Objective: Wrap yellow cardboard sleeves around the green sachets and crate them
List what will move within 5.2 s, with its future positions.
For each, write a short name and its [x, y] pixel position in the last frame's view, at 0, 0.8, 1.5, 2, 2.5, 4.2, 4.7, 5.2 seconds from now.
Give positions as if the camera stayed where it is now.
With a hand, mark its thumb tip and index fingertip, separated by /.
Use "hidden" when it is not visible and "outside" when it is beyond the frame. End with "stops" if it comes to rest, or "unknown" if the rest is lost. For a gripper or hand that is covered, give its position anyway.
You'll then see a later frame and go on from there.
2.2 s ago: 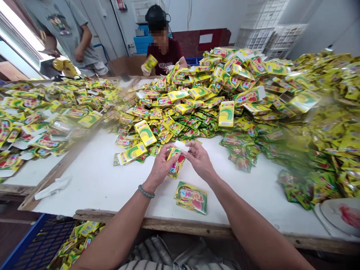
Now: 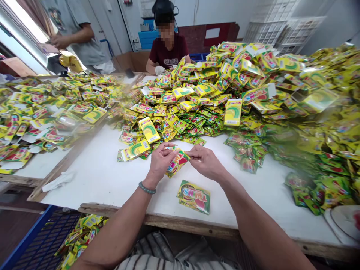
yellow cardboard sleeve: [177, 161] [173, 162] [200, 190] [198, 207] [183, 173] [156, 164] hidden hidden
stack of yellow-green sleeves: [194, 197] [194, 197] [195, 204] [190, 218] [183, 178] [155, 171] hidden hidden
small yellow sachet: hidden hidden hidden hidden hidden [189, 144] [184, 153] [188, 167]
left hand: [180, 150]/[174, 146] [177, 149]/[171, 145] [210, 208]/[206, 184] [205, 239]/[191, 203] [188, 186]/[180, 168] [164, 178]/[148, 151] unknown
right hand: [191, 159]/[180, 157] [181, 155]/[178, 152] [193, 148]/[194, 139] [184, 150]/[185, 140] [190, 145]/[190, 150] [195, 143]/[195, 135] [182, 154]/[187, 160] [186, 166]/[190, 161]

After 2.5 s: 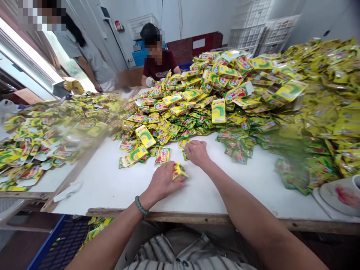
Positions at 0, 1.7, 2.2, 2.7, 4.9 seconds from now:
yellow cardboard sleeve: [179, 171] [153, 164] hidden hidden hidden
stack of yellow-green sleeves: [179, 175] [152, 170] hidden hidden hidden
small yellow sachet: hidden [183, 144] [179, 152] [184, 166] [181, 168]
left hand: [185, 182]/[176, 166] [160, 175]/[145, 153] unknown
right hand: [184, 145]/[186, 149] [188, 142]/[188, 135] [178, 154]/[183, 159] [183, 165]/[187, 160] [176, 168]/[177, 154]

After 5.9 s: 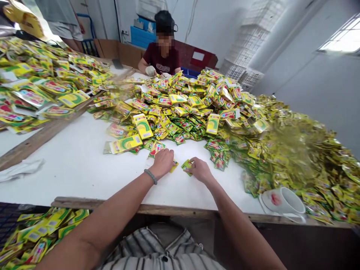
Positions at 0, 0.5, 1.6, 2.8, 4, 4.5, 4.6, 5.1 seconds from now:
yellow cardboard sleeve: [156, 150] hidden [160, 151] [175, 151] [179, 149] [179, 151] [178, 152] [178, 150]
small yellow sachet: [173, 166] [166, 151] [181, 148] hidden hidden hidden hidden hidden
small green sachet: [187, 167] [183, 150] [189, 147] hidden hidden hidden hidden hidden
left hand: [174, 163]/[171, 157] [168, 144]/[166, 144] [165, 150]/[158, 142] [178, 147]/[174, 145] [181, 148]/[178, 145] [181, 149]/[178, 146] [181, 149]/[178, 147] [181, 147]/[173, 139]
right hand: [186, 170]/[189, 163] [181, 149]/[182, 149] [186, 144]/[188, 146] unknown

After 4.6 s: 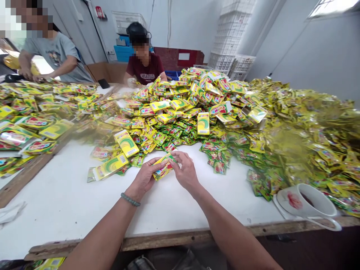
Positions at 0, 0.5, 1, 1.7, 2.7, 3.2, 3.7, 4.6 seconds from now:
yellow cardboard sleeve: [164, 167] [165, 163] [164, 171] [165, 172] [166, 176] [115, 201] hidden hidden
bunch of green sachets: [217, 157] [217, 157] [217, 157] [217, 157] [218, 155] [184, 167] [194, 168] [194, 168]
small green sachet: hidden hidden hidden hidden hidden [159, 178] [157, 179] [167, 168]
left hand: [167, 162]/[167, 158] [167, 160]/[160, 150] [168, 162]/[164, 157] [169, 162]/[162, 157] [172, 164]/[167, 161] [139, 177]/[136, 173] unknown
right hand: [171, 160]/[171, 154] [170, 159]/[171, 152] [168, 162]/[170, 165] [170, 160]/[170, 160] [203, 145]/[212, 140] [168, 172]/[168, 167] [156, 183]/[151, 171] [166, 171]/[165, 164]

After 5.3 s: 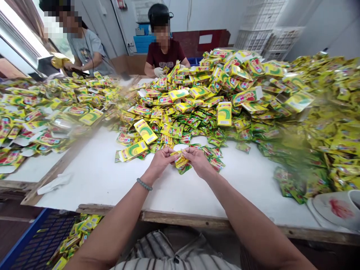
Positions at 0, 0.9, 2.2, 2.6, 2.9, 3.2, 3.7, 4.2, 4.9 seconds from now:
yellow cardboard sleeve: [133, 151] [133, 151] [144, 144] [173, 148] [173, 152] [174, 152] [177, 164] [178, 166] [174, 166]
small green sachet: [184, 165] [182, 161] [180, 159] [185, 155] [193, 148] [191, 150] [187, 153] [186, 153] hidden
small yellow sachet: [179, 160] [179, 158] [183, 155] [186, 151] [196, 144] [193, 146] [188, 149] [186, 150] hidden
left hand: [183, 156]/[176, 155] [177, 153]/[176, 155] [150, 150]/[141, 139] [171, 152]/[167, 145] [173, 151]/[167, 145] [171, 147]/[168, 144] [180, 158]/[178, 156] [183, 159]/[182, 155] [181, 160]/[179, 154]
right hand: [180, 152]/[180, 155] [181, 154]/[185, 158] [182, 156]/[181, 155] [182, 153]/[182, 150] [191, 144]/[190, 144] unknown

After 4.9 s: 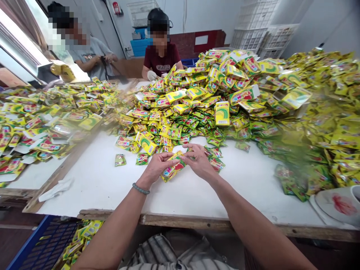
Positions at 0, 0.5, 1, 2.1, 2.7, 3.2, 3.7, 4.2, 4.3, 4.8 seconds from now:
yellow cardboard sleeve: [173, 168] [172, 157] [172, 163] [166, 166] [162, 171] hidden hidden hidden hidden hidden
yellow cardboard sleeve: [146, 143] [146, 143] [146, 143] [146, 143] [146, 143] [146, 143] [134, 148] stops
small green sachet: hidden hidden hidden hidden hidden [190, 150] [189, 154] [185, 156] [182, 160] [180, 162]
small yellow sachet: hidden hidden hidden hidden hidden hidden [167, 145] [170, 156] [172, 159] [172, 163]
left hand: [180, 162]/[179, 156] [174, 150]/[168, 144] [179, 155]/[175, 149] [171, 153]/[167, 149] [169, 156]/[163, 152] [97, 191]/[95, 185] [169, 141]/[161, 141] [175, 157]/[166, 152] [177, 158]/[170, 155] [176, 160]/[168, 155]
right hand: [181, 154]/[181, 161] [183, 150]/[181, 150] [180, 154]/[179, 148] [177, 159]/[172, 156] [177, 156]/[175, 151] [190, 151]/[185, 152] [187, 148]/[186, 148] [180, 157]/[181, 151] [177, 161]/[179, 157] [177, 163]/[181, 156]

